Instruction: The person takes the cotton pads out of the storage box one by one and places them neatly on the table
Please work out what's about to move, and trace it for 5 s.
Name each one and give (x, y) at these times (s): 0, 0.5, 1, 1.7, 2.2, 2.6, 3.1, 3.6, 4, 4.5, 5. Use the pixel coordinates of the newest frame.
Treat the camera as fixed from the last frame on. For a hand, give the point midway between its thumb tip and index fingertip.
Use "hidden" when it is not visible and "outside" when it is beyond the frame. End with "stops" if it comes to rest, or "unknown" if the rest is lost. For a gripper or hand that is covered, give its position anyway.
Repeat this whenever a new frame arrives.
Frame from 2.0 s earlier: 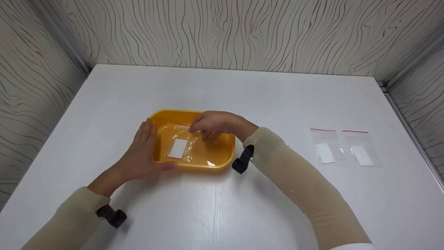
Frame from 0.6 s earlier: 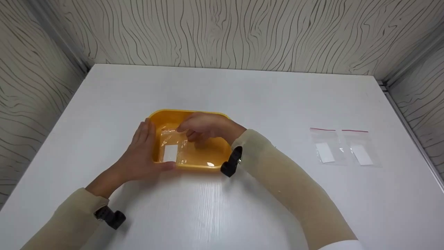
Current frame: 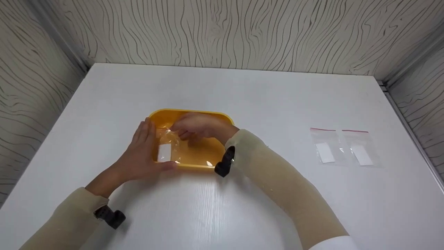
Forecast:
right hand: (179, 137) (179, 145) (181, 150) (175, 146) (176, 142) (176, 140) (172, 140) (170, 137) (170, 142) (172, 138) (173, 137)

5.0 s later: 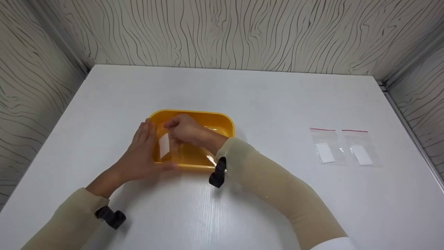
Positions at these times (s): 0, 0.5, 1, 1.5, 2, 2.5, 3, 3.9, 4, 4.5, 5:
clear zip bag with white cotton pad: (166, 141) (168, 139) (168, 138) (173, 137) (177, 136) (179, 135) (184, 134) (193, 134) (195, 134) (200, 134) (212, 133)
right hand: (174, 138) (174, 137) (175, 134) (180, 135) (184, 133) (185, 134) (191, 131) (202, 133) (203, 133) (209, 132) (221, 132)

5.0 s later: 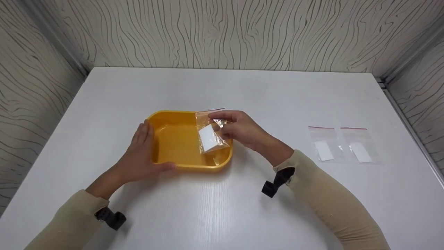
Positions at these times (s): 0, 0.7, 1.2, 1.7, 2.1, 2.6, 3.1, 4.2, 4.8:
clear zip bag with white cotton pad: (210, 133) (232, 130) (239, 130) (249, 131) (263, 133) (275, 137) (286, 141) (292, 146) (289, 147)
right hand: (219, 131) (239, 128) (247, 129) (256, 130) (269, 133) (281, 137) (293, 140) (308, 128) (311, 130)

